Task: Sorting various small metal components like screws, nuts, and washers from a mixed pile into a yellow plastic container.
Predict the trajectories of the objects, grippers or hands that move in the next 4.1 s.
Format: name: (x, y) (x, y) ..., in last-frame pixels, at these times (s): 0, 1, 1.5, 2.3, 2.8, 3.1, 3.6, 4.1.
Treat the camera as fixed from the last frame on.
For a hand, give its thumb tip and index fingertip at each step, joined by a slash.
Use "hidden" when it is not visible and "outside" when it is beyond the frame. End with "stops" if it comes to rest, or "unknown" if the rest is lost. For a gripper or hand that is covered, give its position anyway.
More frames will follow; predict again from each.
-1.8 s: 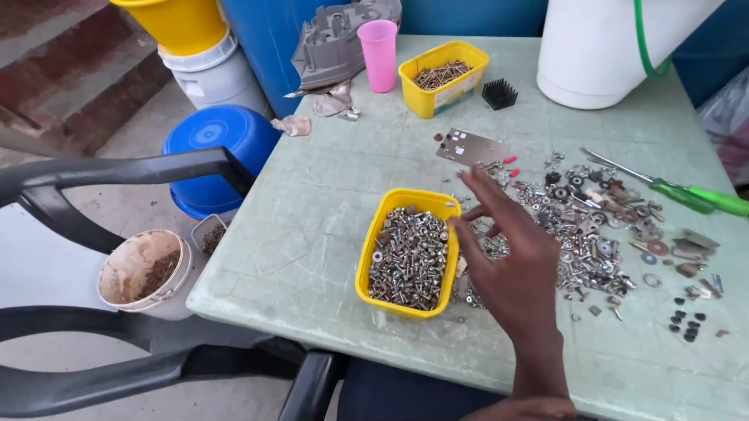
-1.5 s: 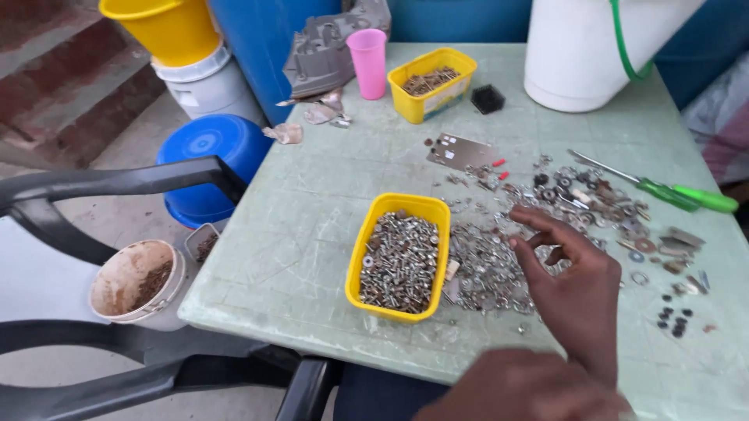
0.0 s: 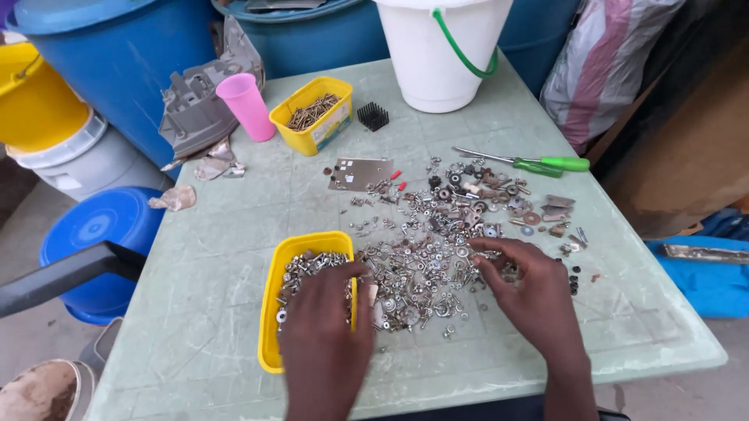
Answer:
left hand: (364, 281)/(363, 272) (447, 282)/(443, 263) (449, 308)/(450, 267) (432, 280)/(456, 266) (442, 277)/(452, 272) (449, 269)/(445, 270) (325, 243)/(319, 216) (290, 263)/(299, 246)
right hand: (475, 262)/(473, 243) (489, 249)/(486, 243) (374, 264)/(373, 225) (489, 278)/(482, 267) (481, 276)/(473, 267) (469, 280)/(462, 273) (471, 289)/(466, 278) (546, 251)/(560, 249)

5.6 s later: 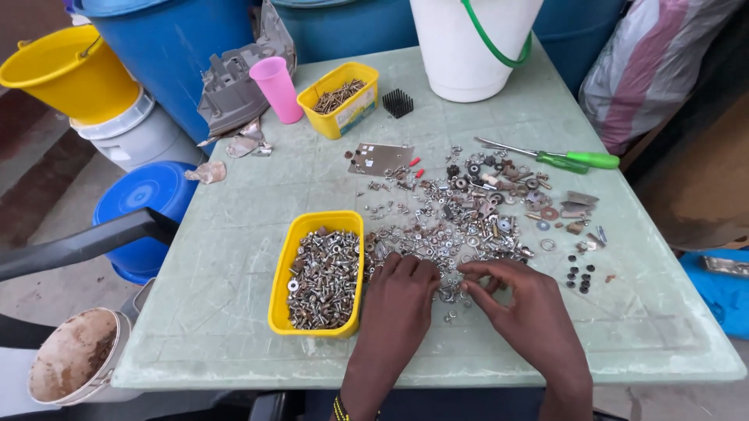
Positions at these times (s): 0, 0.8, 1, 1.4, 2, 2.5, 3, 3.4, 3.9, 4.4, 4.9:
small silver screw: hidden (421, 272) (411, 265) (416, 271) (439, 270) (454, 278) (465, 256) hidden hidden hidden hidden
left hand: (434, 281)/(433, 281) (413, 273)/(413, 266) (404, 272)/(402, 265) (405, 275)/(410, 261) (418, 272)/(425, 261) (306, 238)/(296, 220) (265, 281)/(270, 257) (322, 301)/(336, 289) (416, 288)/(432, 278) (448, 287)/(452, 283) (435, 282)/(439, 276)
right hand: (463, 286)/(458, 271) (429, 273)/(428, 261) (421, 272)/(418, 258) (426, 270)/(426, 265) (447, 275)/(450, 265) (452, 281)/(462, 275) (458, 260)/(481, 244) (412, 260)/(414, 232) (481, 283)/(474, 270) (463, 291)/(459, 283) (458, 290)/(450, 282)

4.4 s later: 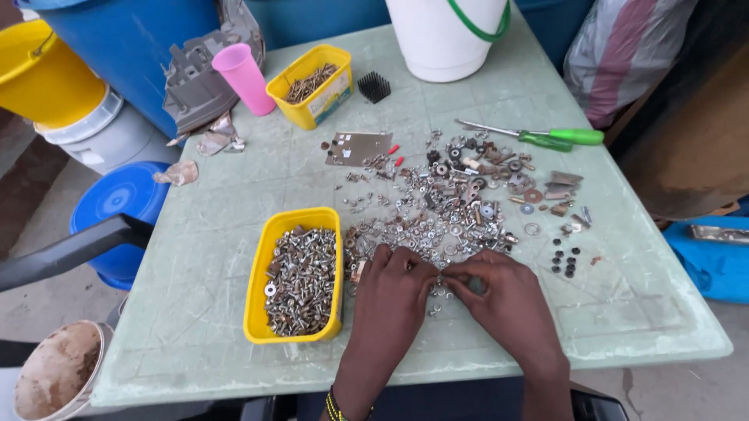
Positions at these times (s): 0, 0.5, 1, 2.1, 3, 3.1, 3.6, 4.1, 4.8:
small silver screw: hidden hidden hidden hidden (394, 275) (385, 274) (386, 255) (421, 252) hidden
left hand: (430, 281)/(434, 276) (416, 277)/(420, 270) (408, 275)/(420, 271) (392, 259)/(392, 253) (382, 279)/(379, 258) (376, 280)/(379, 270) (323, 266)/(322, 256) (281, 240)/(284, 228) (336, 274)/(344, 276)
right hand: (446, 283)/(441, 275) (440, 283)/(432, 275) (451, 277)/(448, 267) (447, 267)/(442, 259) (401, 276)/(402, 270) (397, 276)/(398, 272) (391, 265)/(394, 252) (425, 255)/(430, 242) (416, 277)/(408, 250)

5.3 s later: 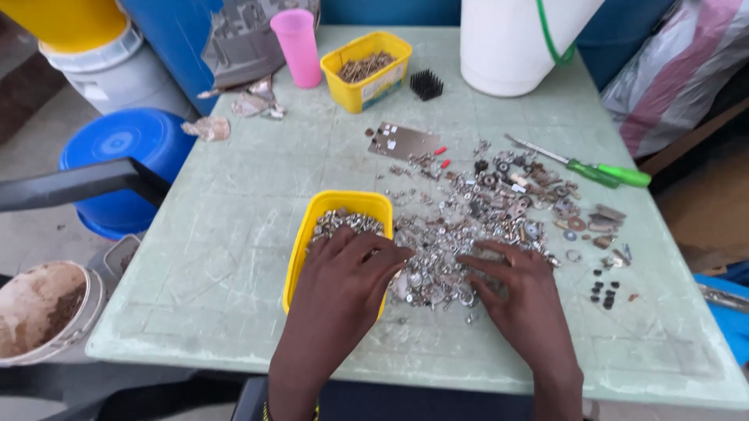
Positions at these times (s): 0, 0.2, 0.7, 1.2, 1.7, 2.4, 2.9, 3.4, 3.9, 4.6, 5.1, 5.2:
small metal bolt: hidden hidden (489, 260) (500, 272) (497, 272) (478, 278) (436, 284) hidden hidden hidden hidden hidden
left hand: (391, 272)/(410, 253) (389, 276)/(406, 265) (410, 292)/(431, 279) (514, 285)/(493, 275) (441, 272)/(446, 264) (351, 224)/(374, 201) (357, 253)/(361, 243) (342, 199)/(351, 199) (344, 198)/(353, 196) (560, 312)/(562, 312) (544, 325)/(560, 331) (540, 329)/(556, 340)
right hand: (469, 279)/(458, 259) (465, 275)/(453, 260) (495, 266)/(490, 254) (504, 272)/(496, 260) (505, 277)/(494, 266) (479, 288)/(482, 272) (436, 293)/(438, 279) (436, 265)/(428, 245) (468, 280)/(454, 266) (559, 324)/(561, 300) (649, 301)/(626, 283) (640, 292)/(632, 279)

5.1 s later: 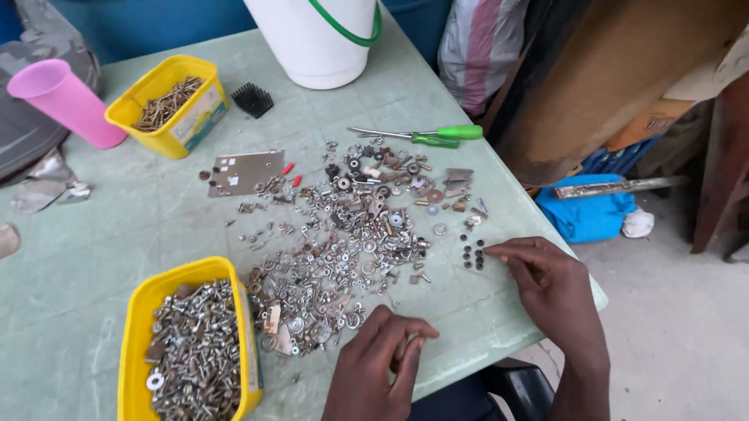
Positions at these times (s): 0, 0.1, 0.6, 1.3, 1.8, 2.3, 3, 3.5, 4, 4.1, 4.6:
left hand: (418, 337)/(434, 336) (418, 340)/(436, 343) (422, 363)/(442, 364) (334, 323)/(338, 288) (309, 347)/(330, 292) (338, 293)/(347, 280) (310, 318)/(315, 307) (334, 301)/(322, 279) (349, 302)/(338, 300) (356, 303)/(347, 300) (361, 307)/(359, 286)
right hand: (507, 259)/(485, 249) (497, 253)/(488, 243) (486, 249)/(482, 241) (391, 284)/(383, 266) (378, 305)/(363, 291) (379, 296)/(365, 286) (333, 313)/(325, 301) unknown

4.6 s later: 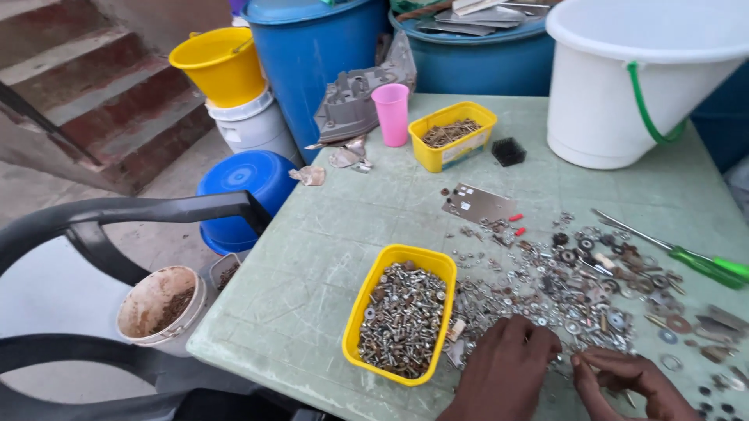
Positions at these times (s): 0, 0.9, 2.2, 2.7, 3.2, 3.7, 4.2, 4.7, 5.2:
small screw with washer: hidden (547, 348) (587, 363) (547, 361) (534, 373) (535, 387) (530, 394) (525, 379) (524, 390)
left hand: (540, 365)/(548, 346) (537, 345)/(539, 334) (589, 366)/(586, 358) (527, 365)/(543, 350) (528, 376)/(518, 345) (524, 378)/(522, 350) (516, 380)/(520, 352) (521, 384)/(515, 368) (512, 385)/(521, 384)
right hand: (580, 374)/(576, 354) (555, 357)/(558, 347) (594, 369)/(594, 359) (557, 366)/(561, 354) (547, 377)/(543, 368) (545, 393)/(543, 381) (541, 392)/(541, 383) (532, 389)/(539, 379) (529, 394)/(526, 389)

